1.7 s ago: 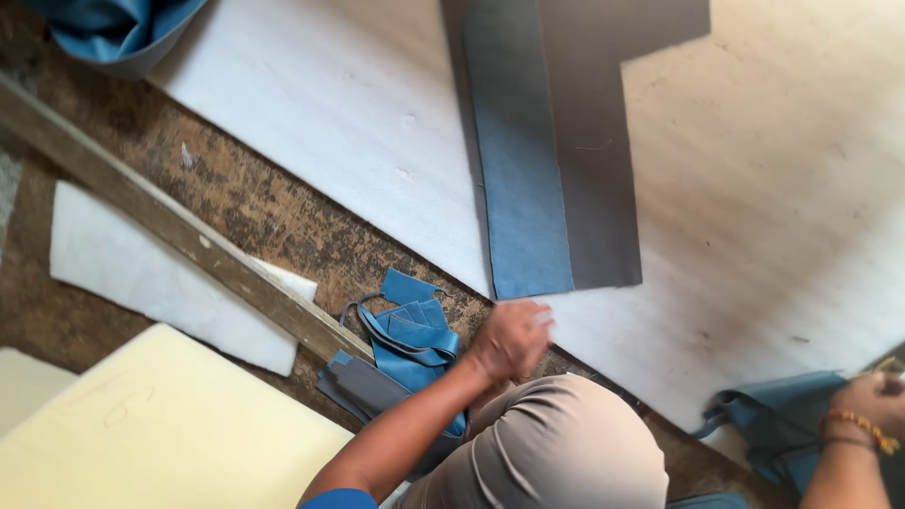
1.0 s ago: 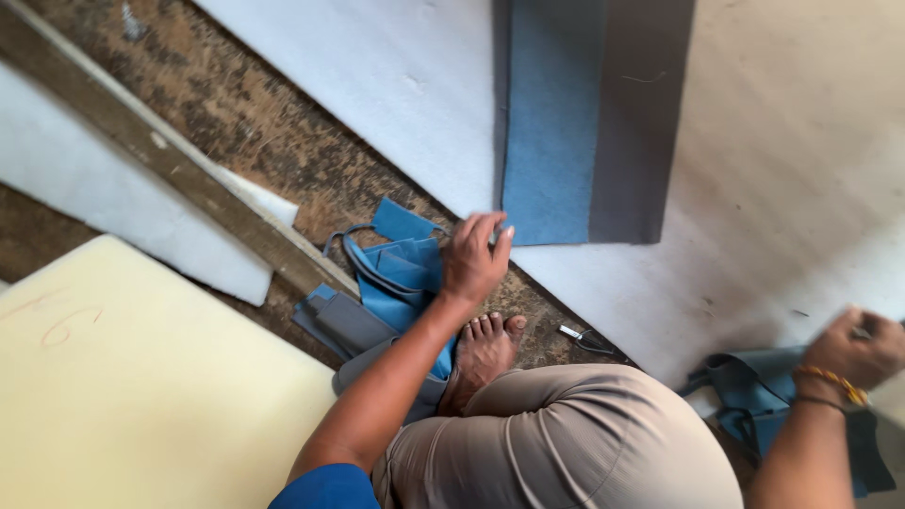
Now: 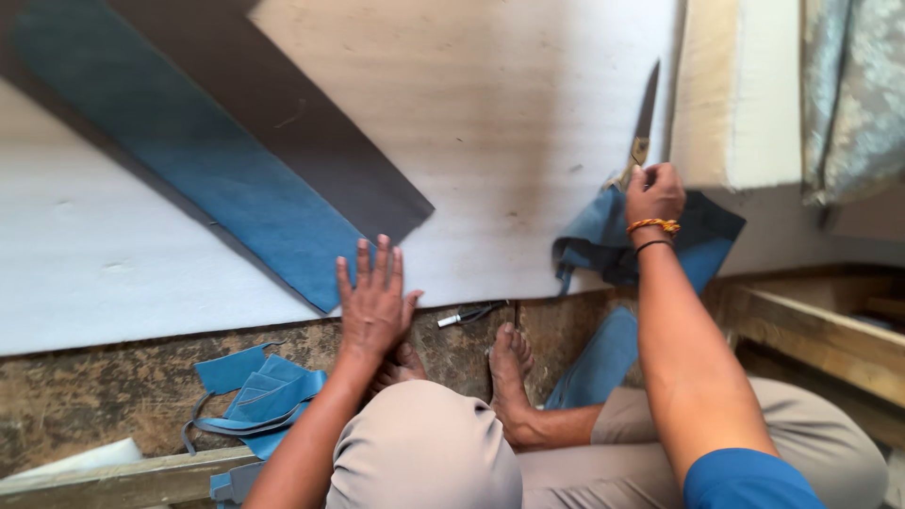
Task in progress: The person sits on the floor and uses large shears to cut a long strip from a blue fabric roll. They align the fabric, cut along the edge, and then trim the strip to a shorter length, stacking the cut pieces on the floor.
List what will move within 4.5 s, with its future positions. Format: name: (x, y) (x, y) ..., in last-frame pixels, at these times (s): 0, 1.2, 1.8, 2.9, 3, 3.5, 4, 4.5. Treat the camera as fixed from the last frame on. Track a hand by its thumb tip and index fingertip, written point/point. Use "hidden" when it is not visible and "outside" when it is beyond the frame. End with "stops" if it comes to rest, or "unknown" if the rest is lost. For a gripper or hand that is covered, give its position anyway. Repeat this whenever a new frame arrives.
large brass-handled shears: (639, 146) (486, 183) (428, 288) (409, 271) (406, 268) (383, 252) (367, 240) (359, 235)
left hand: (419, 291)/(396, 249) (250, 223)/(181, 201) (273, 229)/(208, 201) stops
right hand: (635, 168)/(648, 176) (484, 234)/(492, 239) (437, 328)/(451, 326) (419, 307)/(433, 308) (418, 305)/(431, 305) (395, 291)/(418, 295) (377, 279)/(404, 284) (372, 275)/(397, 281)

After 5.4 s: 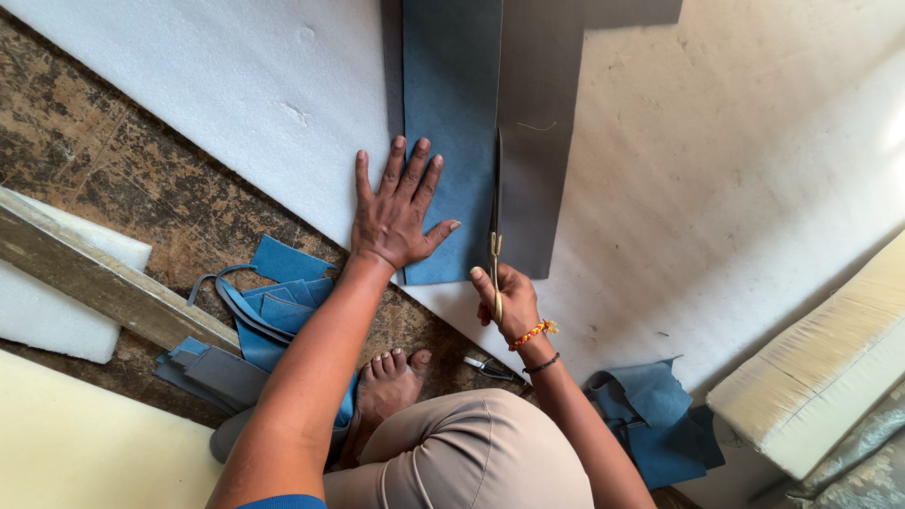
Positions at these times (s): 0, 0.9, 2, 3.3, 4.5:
large brass-handled shears: (496, 230) (502, 170) (507, 71) (562, 175) (608, 195)
long blue fabric strip: (451, 113) (451, 113) (451, 113) (451, 113) (400, 114)
dark gray fabric sheet: (542, 49) (542, 49) (542, 49) (542, 49) outside
left hand: (456, 223)/(440, 154) (457, 222)/(442, 155) (459, 220)/(442, 154) (455, 215)/(438, 152) (370, 220)/(342, 211)
right hand: (474, 271)/(483, 292) (475, 208)/(487, 238) (484, 113)/(489, 146) (527, 216)/(555, 227) (567, 236)/(595, 247)

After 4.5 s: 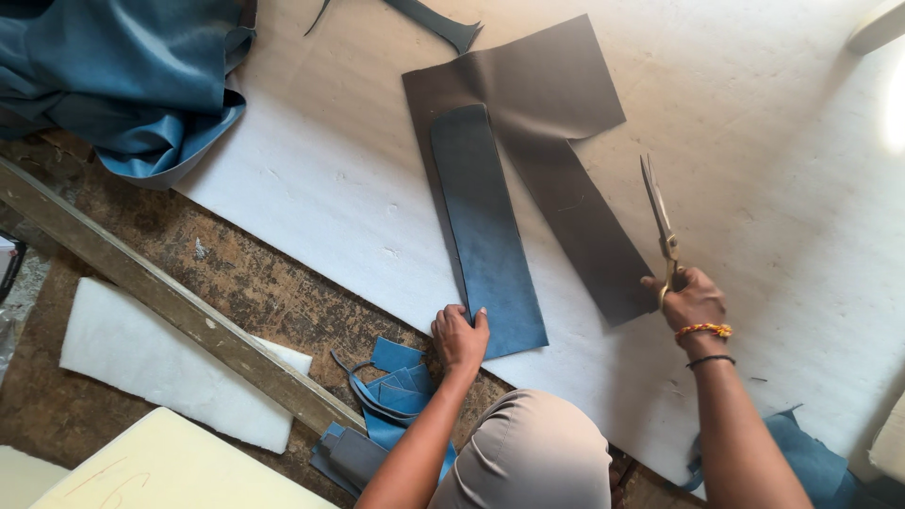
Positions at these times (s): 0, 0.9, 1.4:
large brass-handled shears: (666, 238) (769, 332) (752, 365)
long blue fabric strip: (486, 230) (590, 339) (613, 336)
dark gray fabric sheet: (530, 124) (518, 192) (541, 205)
left hand: (483, 310)/(461, 310) (669, 436)/(658, 438) (525, 279)/(516, 284)
right hand: (646, 279)/(676, 283) (720, 361)/(741, 385) (708, 383)/(719, 404)

